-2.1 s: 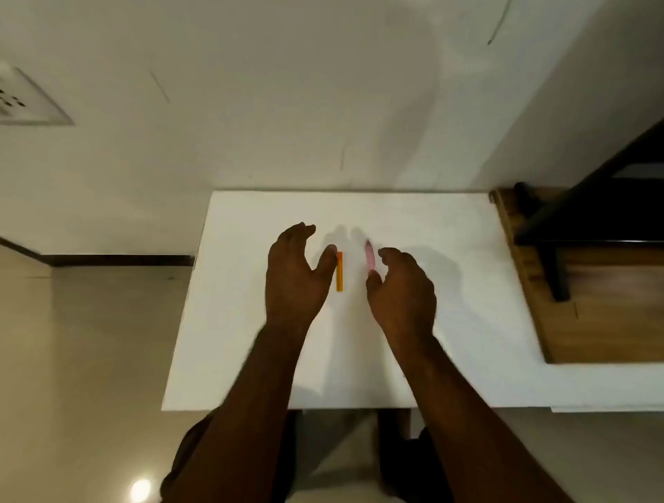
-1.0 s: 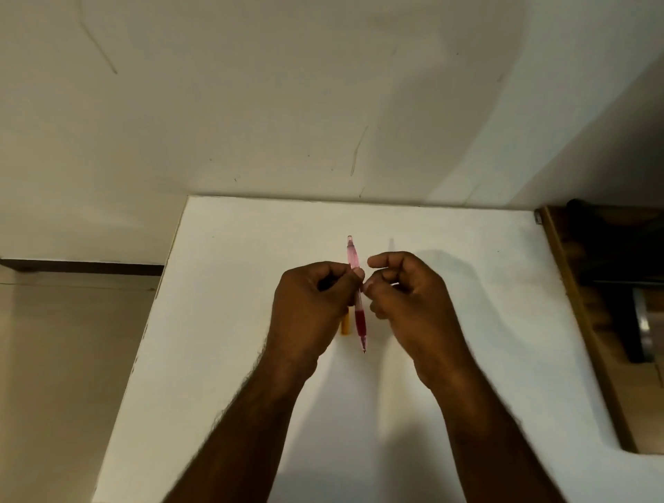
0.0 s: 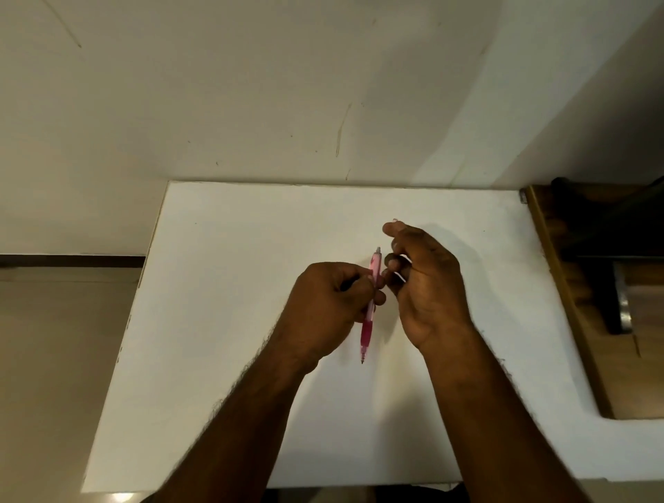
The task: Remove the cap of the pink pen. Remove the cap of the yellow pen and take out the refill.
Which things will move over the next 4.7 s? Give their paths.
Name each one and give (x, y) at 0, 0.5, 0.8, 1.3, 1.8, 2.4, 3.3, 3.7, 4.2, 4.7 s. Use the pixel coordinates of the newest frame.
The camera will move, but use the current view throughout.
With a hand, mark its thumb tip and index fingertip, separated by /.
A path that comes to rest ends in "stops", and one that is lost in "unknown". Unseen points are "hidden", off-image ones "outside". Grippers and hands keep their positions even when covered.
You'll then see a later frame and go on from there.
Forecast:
pink mechanical pencil: (370, 305) (363, 298) (362, 299) (359, 300) (363, 303) (362, 307) (361, 298) (360, 303) (352, 308) (352, 308)
small translucent pink cap: (395, 221) (388, 243) (384, 254) (382, 267) stops
small gray eraser plug: (378, 250) (366, 244) (366, 246) (365, 249) (372, 249) (396, 264) hidden hidden hidden hidden
yellow refill tube: hidden hidden hidden hidden hidden hidden hidden (332, 288) (326, 284) (304, 288)
left hand: (361, 277)/(379, 288) (353, 271)/(369, 279) (354, 271)/(370, 279) (354, 276)/(372, 282) (360, 277)/(375, 286) (361, 284)/(377, 296) (341, 270)/(344, 281) (343, 284)/(318, 283) (333, 289)/(325, 287) (311, 297)/(300, 294)
right hand: (392, 232)/(382, 234) (386, 249)/(391, 239) (382, 254)/(383, 247) (393, 260)/(394, 243) (377, 244)/(372, 247) (402, 257)/(404, 271) (355, 300)/(367, 302) (352, 299)/(365, 301) (360, 257)/(367, 265) (347, 260)/(352, 255)

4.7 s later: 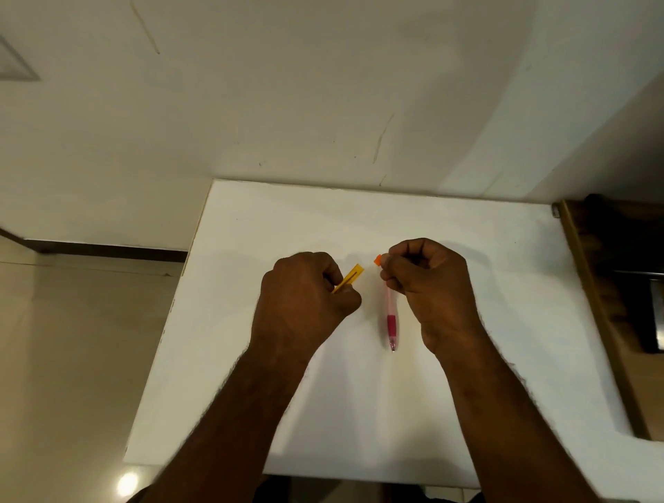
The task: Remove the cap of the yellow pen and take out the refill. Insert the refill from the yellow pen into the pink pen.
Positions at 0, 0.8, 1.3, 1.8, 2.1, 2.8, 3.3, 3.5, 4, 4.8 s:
yellow refill tube: (343, 283) (341, 277) (349, 262) (354, 267) (354, 261) (354, 262) (350, 260) (343, 275) (349, 275) (361, 275)
small orange cap: (379, 260) hidden hidden hidden (348, 301) stops
thin pencil lead: hidden hidden hidden hidden (374, 257) (377, 256) (399, 239) stops
left hand: (348, 293)/(337, 290) (348, 288)/(334, 285) (370, 270)/(359, 263) (354, 281)/(358, 269) (352, 274)/(353, 263) (354, 272)/(356, 261) (351, 264)/(351, 253) (345, 277)/(347, 271) (385, 261)/(370, 246) (400, 260)/(386, 243)
right hand: (383, 261)/(388, 256) (373, 256)/(366, 256) (371, 264)/(366, 261) (377, 252)/(371, 251) (394, 245)/(387, 241) (393, 251)/(399, 236) (428, 236)/(443, 218) (432, 235)/(447, 221) (432, 236)/(450, 218) (417, 233)/(413, 235)

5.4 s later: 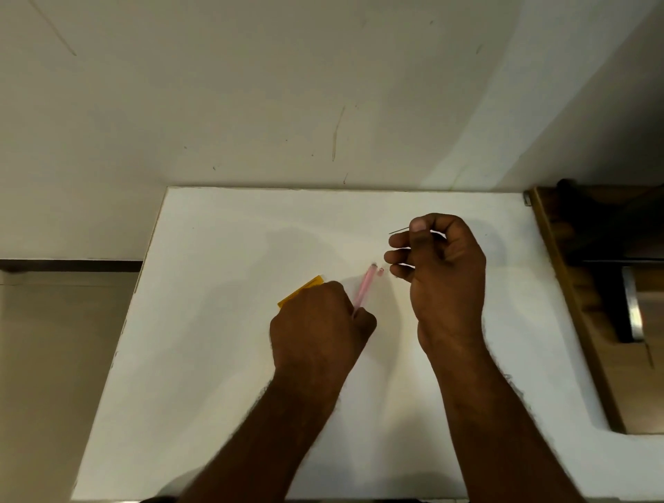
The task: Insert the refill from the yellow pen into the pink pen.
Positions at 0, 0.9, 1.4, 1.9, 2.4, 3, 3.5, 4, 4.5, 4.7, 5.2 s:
pink mechanical pencil: (357, 305) (316, 272) (318, 273) (318, 268) (304, 260) (314, 267) (320, 271) (318, 274) (314, 269) (318, 267) (320, 268)
small translucent pink cap: (381, 272) (381, 272) (381, 272) (381, 272) (381, 272) (381, 272) (381, 272) (381, 272) (381, 272) (381, 272) (378, 259)
small gray eraser plug: hidden hidden hidden (393, 273) (394, 272) (394, 272) (366, 237) (360, 247) (359, 254) (364, 248) (364, 246)
thin pencil lead: (406, 229) (373, 231) hidden hidden hidden hidden hidden hidden hidden hidden hidden
left hand: (365, 301)/(343, 309) (320, 275)/(316, 271) (324, 273)/(322, 269) (321, 270)/(319, 266) (308, 264)/(304, 262) (316, 272)/(312, 269) (325, 275)/(321, 269) (322, 276)/(324, 271) (312, 268)/(320, 263) (315, 269)/(323, 264) (317, 271)/(324, 268)
right hand: (422, 222)/(414, 227) (386, 221)/(383, 230) (371, 232)/(364, 237) (420, 236)/(413, 230) (397, 256)/(398, 253) (402, 273)/(401, 275) (374, 242)/(375, 228) (365, 247)/(384, 237) (371, 251)/(378, 240) (403, 242)/(408, 226) (381, 262)/(380, 260)

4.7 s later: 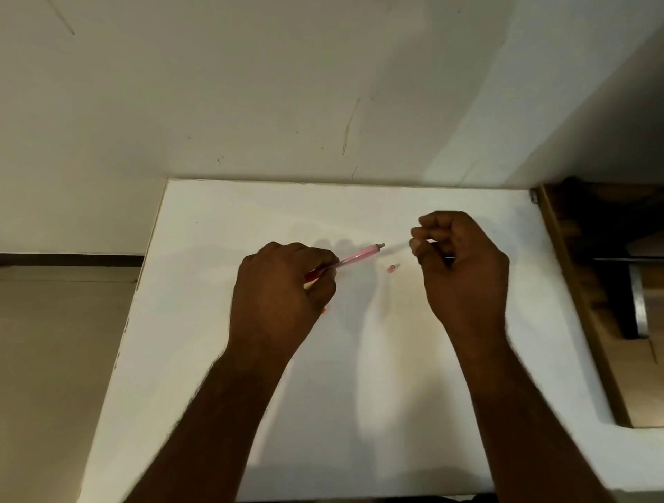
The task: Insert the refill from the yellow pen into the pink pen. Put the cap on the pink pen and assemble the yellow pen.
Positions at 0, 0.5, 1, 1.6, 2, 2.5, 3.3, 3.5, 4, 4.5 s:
pink mechanical pencil: (333, 265) (335, 266) (335, 266) (334, 268) (334, 268) (363, 262) (373, 299) stops
small translucent pink cap: (392, 268) (389, 256) (386, 239) (382, 240) (379, 242) (380, 216) (363, 252) (363, 252) (363, 252) hidden
small orange cap: (323, 311) (323, 311) (323, 311) (323, 311) (323, 311) (323, 311) (323, 311) (323, 311) (343, 281) (364, 251)
left hand: (330, 267)/(336, 262) (331, 270)/(338, 266) (332, 269)/(338, 265) (333, 269)/(339, 265) (332, 267)/(340, 264) (351, 268)/(363, 271) (308, 265)/(310, 263) (300, 262)/(304, 260) (306, 267)/(307, 264) (320, 286)/(314, 277)
right hand: (417, 240)/(423, 224) (392, 260)/(391, 257) (395, 240)/(398, 233) (389, 243)/(393, 234) (385, 245)/(389, 235) (375, 243)/(391, 215) (360, 265)/(372, 264) (323, 284)/(333, 279) (327, 298)/(319, 286) (375, 251)/(355, 245)

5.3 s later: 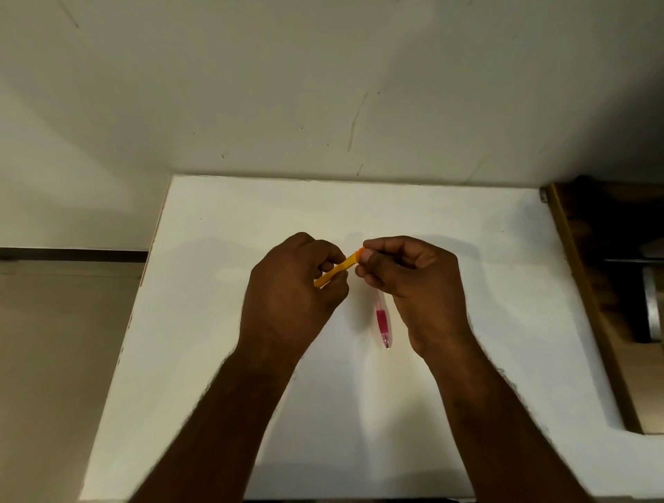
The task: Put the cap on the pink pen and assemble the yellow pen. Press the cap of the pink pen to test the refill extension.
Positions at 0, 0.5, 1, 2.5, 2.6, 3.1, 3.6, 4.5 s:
pink mechanical pencil: (380, 300) (380, 300) (377, 296) (419, 245) (419, 246) (422, 247) (428, 248) (430, 247)
small translucent pink cap: hidden hidden (368, 250) (459, 206) (457, 210) (464, 214) (479, 212) (481, 213)
yellow refill tube: (335, 271) (334, 274) (324, 297) stops
small orange cap: (360, 253) (351, 260) (323, 271) hidden hidden hidden (324, 271) (324, 271)
left hand: (339, 276)/(342, 264) (338, 280)/(338, 270) (335, 285)/(316, 279) (338, 269)/(325, 276) (339, 269)/(326, 277) (337, 269)/(327, 274) (344, 267)/(331, 260) (318, 245)/(325, 219)
right hand: (368, 254)/(368, 245) (366, 259)/(358, 250) (365, 278)/(378, 256) (457, 202)/(415, 236) (454, 203)/(418, 238) (462, 207)/(432, 238) (476, 208)/(437, 235) (486, 206)/(439, 237)

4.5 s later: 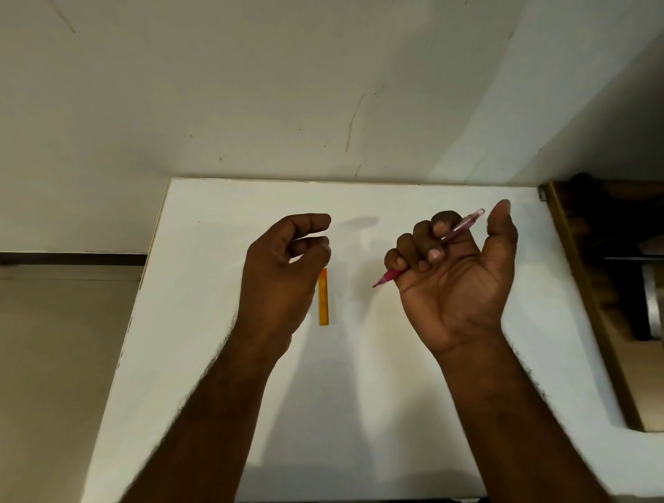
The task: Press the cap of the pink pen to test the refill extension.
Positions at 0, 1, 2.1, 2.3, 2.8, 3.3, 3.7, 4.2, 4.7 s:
pink mechanical pencil: (428, 248) (435, 249) (413, 253) (409, 245) (407, 250) (415, 252) (422, 250) (432, 255) (434, 254)
small translucent pink cap: (479, 213) (488, 217) (452, 217) (450, 203) (446, 211) (462, 218) (472, 215) (491, 228) (496, 231)
left hand: (317, 247)/(323, 220) (321, 250)/(330, 227) (325, 251)/(335, 229) (325, 252)/(334, 231) (329, 247)/(336, 231) (329, 249)/(337, 235) (330, 248)/(335, 236) (349, 274)/(341, 248) (358, 281)/(343, 248)
right hand: (484, 206)/(437, 238) (486, 207)/(448, 239) (447, 210)/(415, 240) (443, 210)/(398, 215) (444, 210)/(404, 237) (459, 210)/(423, 241) (472, 211)/(431, 235) (487, 217)/(455, 244) (494, 221)/(462, 247)

